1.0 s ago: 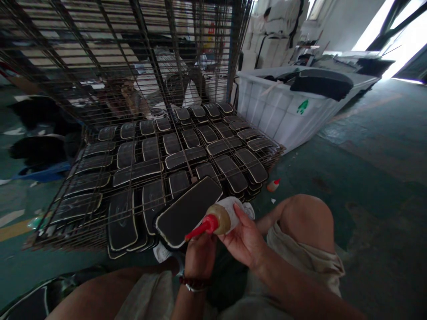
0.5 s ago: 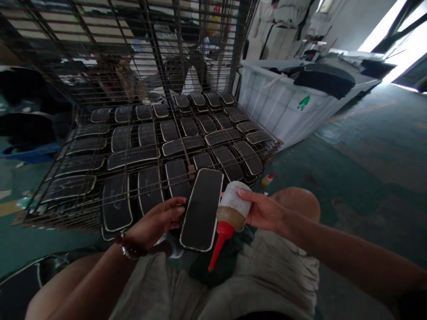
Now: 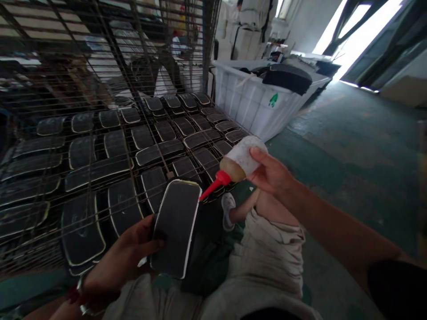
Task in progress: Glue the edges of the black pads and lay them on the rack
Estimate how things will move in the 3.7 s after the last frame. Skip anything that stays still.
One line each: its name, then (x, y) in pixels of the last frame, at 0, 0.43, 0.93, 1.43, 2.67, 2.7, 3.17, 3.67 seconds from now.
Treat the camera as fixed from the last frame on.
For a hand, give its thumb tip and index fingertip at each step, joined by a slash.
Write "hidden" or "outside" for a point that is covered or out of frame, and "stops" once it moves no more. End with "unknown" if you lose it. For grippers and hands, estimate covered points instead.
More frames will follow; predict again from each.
glue bottle with red nozzle: (239, 163) (237, 155) (236, 159) (231, 180) hidden hidden (214, 190) (205, 195)
black pad with white edge: (176, 228) (176, 231) (177, 227) (176, 227) (158, 218) (158, 217) (170, 223) (178, 226)
left hand: (172, 240)/(174, 223) (170, 245)/(173, 222) (173, 236)/(174, 216) (173, 230)/(174, 213) (149, 217)/(153, 202) (148, 217)/(152, 202) (163, 226)/(163, 208) (170, 229)/(169, 211)
right hand: (248, 150)/(238, 152) (243, 145)/(239, 143) (242, 150)/(242, 150) (233, 173)/(234, 166) unknown

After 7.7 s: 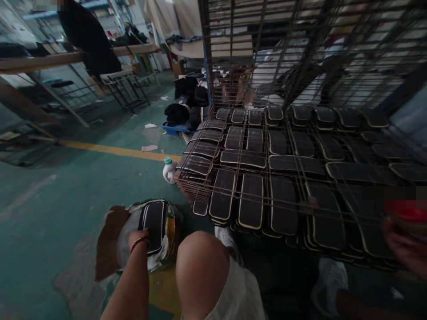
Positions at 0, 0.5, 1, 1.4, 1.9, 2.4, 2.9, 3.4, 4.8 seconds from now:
black pad with white edge: hidden hidden (308, 248) (361, 308) (352, 301) (341, 275) (357, 279) (364, 288) (310, 226)

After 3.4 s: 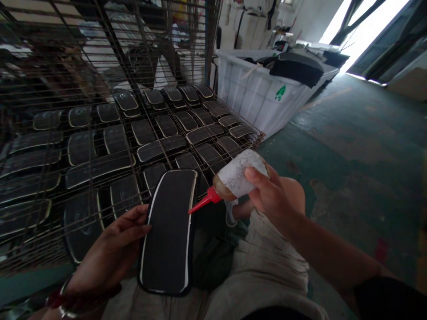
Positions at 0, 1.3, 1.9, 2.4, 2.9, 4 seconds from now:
glue bottle with red nozzle: (238, 177) (242, 183) (235, 195) (240, 182) (235, 163) (206, 212)
black pad with white edge: (169, 231) (154, 204) (155, 201) (157, 204) (141, 200) (178, 193)
left hand: (159, 225)/(158, 208) (136, 215)/(131, 195) (140, 218)/(127, 209) (143, 221)/(130, 213) (139, 214)/(127, 207) (186, 206)/(188, 207)
right hand: (246, 167)/(242, 161) (249, 182)/(246, 160) (243, 197)/(241, 173) (248, 181)/(249, 162) (246, 152)/(232, 154) (218, 199)/(206, 198)

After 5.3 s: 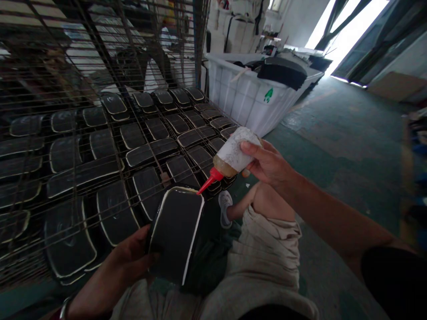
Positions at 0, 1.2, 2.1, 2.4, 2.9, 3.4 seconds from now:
glue bottle with red nozzle: (234, 155) (227, 182) (233, 217) (230, 216) (205, 180) (207, 174)
black pad with white edge: (175, 236) (171, 235) (158, 232) (155, 225) (178, 223) (170, 227)
left hand: (166, 251)/(171, 230) (167, 242)/(170, 222) (155, 227)/(155, 213) (146, 224)/(149, 208) (172, 230)/(170, 214) (161, 235)/(161, 216)
right hand: (239, 142)/(235, 142) (231, 174)/(231, 166) (240, 229)/(233, 184) (238, 229)/(231, 189) (208, 174)/(214, 164) (208, 176)/(211, 156)

